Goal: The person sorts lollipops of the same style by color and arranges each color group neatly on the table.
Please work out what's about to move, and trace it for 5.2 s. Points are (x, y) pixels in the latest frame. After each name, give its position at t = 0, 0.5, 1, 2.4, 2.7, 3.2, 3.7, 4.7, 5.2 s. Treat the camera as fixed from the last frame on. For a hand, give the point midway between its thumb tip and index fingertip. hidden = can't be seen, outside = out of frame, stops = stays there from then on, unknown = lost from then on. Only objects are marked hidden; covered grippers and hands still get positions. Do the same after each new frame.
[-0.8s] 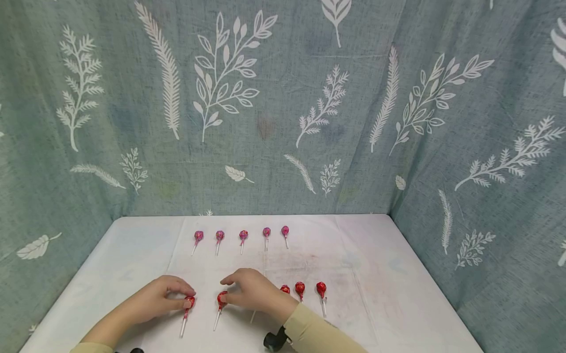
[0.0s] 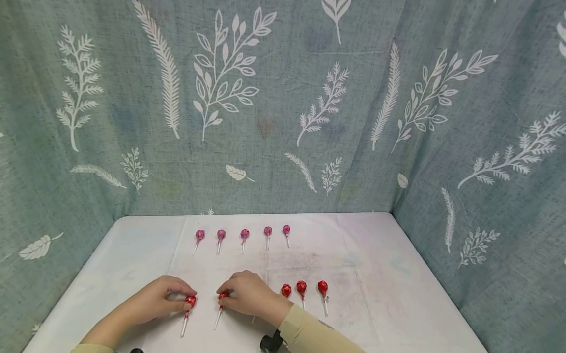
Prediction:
red lollipop: (189, 306) (188, 299) (184, 276) (186, 267) stops
red lollipop: (222, 302) (223, 300) (223, 300) (220, 272) (215, 264) stops
left hand: (184, 300) (183, 293) (179, 270) (182, 260) (181, 260) (181, 261) (181, 259) (220, 254) (247, 268)
right hand: (208, 298) (210, 295) (210, 297) (207, 269) (202, 261) (200, 258) (199, 259) (243, 254) (272, 264)

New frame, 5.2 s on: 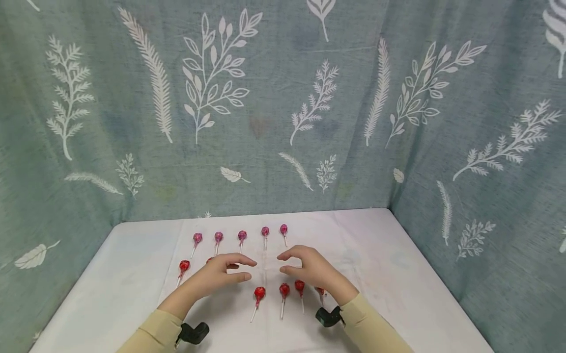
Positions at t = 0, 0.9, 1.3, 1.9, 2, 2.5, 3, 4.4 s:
red lollipop: (258, 296) (258, 296) (258, 296) (259, 296) (259, 295) (253, 285) (241, 264) (238, 264)
red lollipop: (284, 293) (284, 293) (284, 293) (284, 293) (283, 293) (283, 294) (283, 293) (272, 270)
left hand: (242, 269) (249, 281) (253, 288) (253, 290) (253, 290) (247, 278) (234, 259) (229, 258)
right hand: (268, 264) (279, 280) (274, 282) (270, 287) (270, 288) (269, 288) (269, 288) (259, 265)

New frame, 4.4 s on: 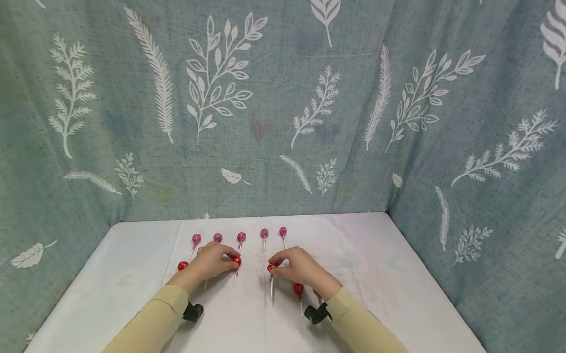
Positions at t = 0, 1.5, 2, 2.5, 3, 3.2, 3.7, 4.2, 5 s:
red lollipop: (272, 272) (264, 264) (267, 258) (267, 258) (267, 258) (267, 258) (267, 258) (267, 258) hidden
red lollipop: (299, 291) (299, 291) (299, 291) (299, 291) (299, 291) (299, 291) (300, 289) (298, 280) (290, 253)
left hand: (229, 260) (229, 259) (252, 255) (285, 268) (292, 276) (292, 280) (292, 284) (290, 274) (281, 248)
right hand: (259, 267) (254, 255) (278, 254) (304, 265) (312, 275) (312, 276) (308, 279) stops

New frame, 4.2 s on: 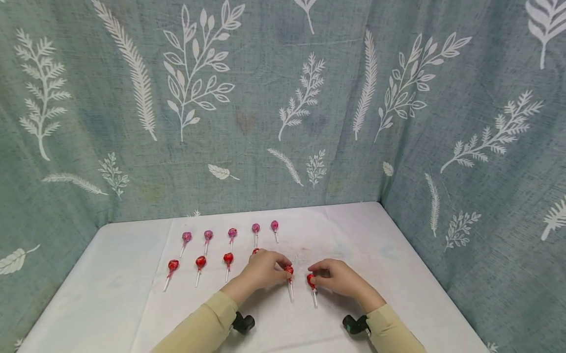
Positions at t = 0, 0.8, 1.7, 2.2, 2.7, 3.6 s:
red lollipop: (289, 275) (280, 248) stops
red lollipop: (312, 283) (312, 283) (312, 283) (310, 280) (306, 265) (300, 250)
left hand: (281, 269) (272, 243) stops
right hand: (298, 274) (299, 274) (298, 276) (297, 273) (293, 258) (287, 243)

